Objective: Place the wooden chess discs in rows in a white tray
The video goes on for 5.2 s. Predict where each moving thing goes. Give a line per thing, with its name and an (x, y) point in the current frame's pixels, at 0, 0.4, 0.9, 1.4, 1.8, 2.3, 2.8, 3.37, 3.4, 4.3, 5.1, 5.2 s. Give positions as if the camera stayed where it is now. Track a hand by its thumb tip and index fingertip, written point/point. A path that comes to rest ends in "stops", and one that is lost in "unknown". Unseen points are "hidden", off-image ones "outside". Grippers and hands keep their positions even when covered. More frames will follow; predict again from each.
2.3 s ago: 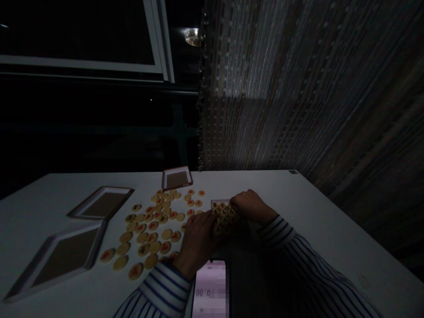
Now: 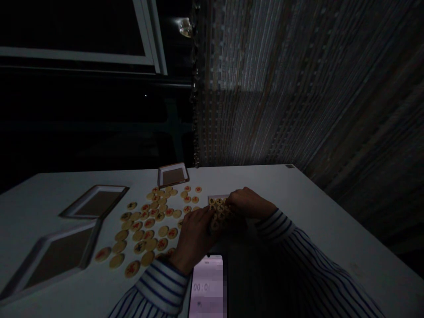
right hand: (232, 206)/(232, 208) (236, 194)/(238, 195) (238, 195)/(238, 197) (236, 196)/(235, 197) (233, 202)/(235, 204) (232, 205)/(233, 205) (232, 205)/(233, 205) (232, 205)/(232, 206) (232, 205)/(232, 206) (225, 206)/(225, 206) (231, 198)/(231, 200) (234, 196)/(233, 198)

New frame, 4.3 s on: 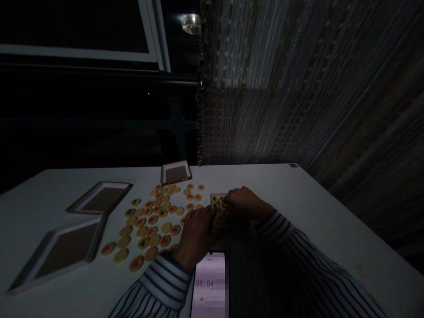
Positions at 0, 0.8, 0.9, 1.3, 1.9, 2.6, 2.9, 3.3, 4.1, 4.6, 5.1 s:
round wooden chess disc with black character: (131, 212) (131, 212) (131, 212) (131, 212) (131, 212) hidden hidden hidden hidden hidden (124, 206)
left hand: (222, 227)/(221, 213) (221, 229)/(220, 209) (222, 229)/(220, 210) (218, 222)/(214, 208) (184, 210)/(184, 208) (114, 208)/(117, 200) (109, 212)/(111, 203) (120, 216)/(126, 207) (126, 213)/(131, 208) (124, 209)/(125, 201) (128, 209)/(127, 198)
right hand: (228, 204)/(228, 205) (234, 197)/(234, 198) (237, 195)/(236, 196) (241, 191)/(237, 190) (240, 182)/(235, 180) (206, 188)/(201, 183) (168, 190)/(165, 187) (143, 203)/(142, 201) (145, 210)/(143, 208) stops

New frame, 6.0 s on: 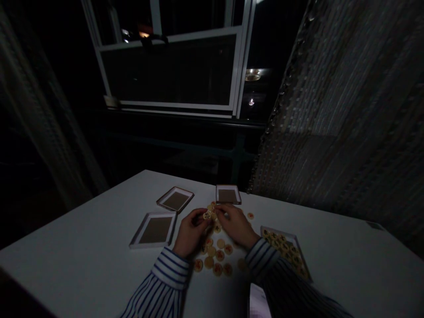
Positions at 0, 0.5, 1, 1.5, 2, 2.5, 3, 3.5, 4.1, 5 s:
round wooden chess disc with black character: (207, 216) (226, 224) (241, 231) (242, 238) (242, 239) (243, 240) (245, 240) (247, 241) stops
left hand: (211, 219)/(209, 211) (230, 227)/(226, 218) (246, 234)/(242, 224) (247, 242)/(242, 233) (245, 241)/(242, 236) (244, 238)/(243, 234) (244, 237)/(245, 234) (245, 238)/(244, 237) (246, 240)/(243, 235) (250, 244)/(247, 237)
right hand: (218, 211)/(212, 209) (243, 228)/(235, 224) (253, 235)/(245, 233) (251, 237)/(245, 239) (251, 239)/(245, 243) (249, 241)/(244, 240) (253, 242)/(246, 239) (253, 241)/(246, 239) (253, 242)/(247, 236) (252, 245)/(249, 238)

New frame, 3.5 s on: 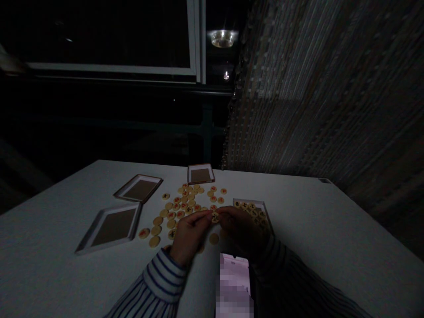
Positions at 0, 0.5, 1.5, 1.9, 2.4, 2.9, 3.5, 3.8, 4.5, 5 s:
round wooden chess disc with black character: (215, 217) (215, 216) (217, 217) (217, 217) (214, 216) (216, 217) (232, 213) (241, 206) (249, 202) (260, 192)
left hand: (213, 215)/(213, 213) (214, 216)/(213, 211) (218, 219)/(217, 213) (216, 219)/(215, 213) (214, 216)/(212, 211) (212, 215)/(213, 211) (229, 213)/(230, 208) (239, 206)/(240, 202) (243, 228)/(244, 218) (243, 244)/(243, 222)
right hand: (221, 216)/(215, 215) (222, 217)/(216, 212) (220, 220)/(218, 214) (220, 219)/(216, 214) (217, 221)/(212, 212) (217, 222)/(213, 213) (232, 221)/(231, 209) (241, 214)/(240, 203) (249, 208)/(247, 199) (263, 197)/(260, 190)

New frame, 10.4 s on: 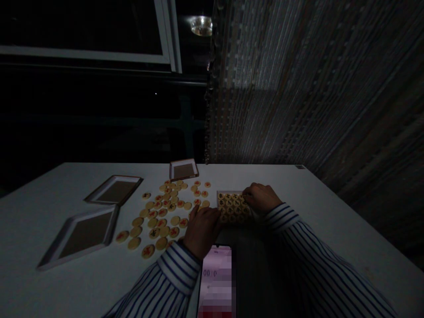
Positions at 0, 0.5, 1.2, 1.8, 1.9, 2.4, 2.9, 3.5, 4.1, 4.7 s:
left hand: (221, 223)/(224, 214) (221, 224)/(224, 214) (221, 223)/(224, 214) (221, 224)/(223, 216) (221, 223)/(223, 214) (222, 224)/(223, 215) (221, 223)/(224, 214) (220, 219)/(220, 209) (174, 205)/(175, 201) (173, 230)/(173, 235)
right hand: (245, 196)/(244, 195) (245, 196)/(244, 196) (245, 196)/(244, 196) (248, 195)/(246, 191) (249, 197)/(247, 191) (255, 221)/(250, 207) (254, 225)/(249, 211) (255, 219)/(253, 206) (259, 210)/(255, 204) (208, 221)/(205, 217)

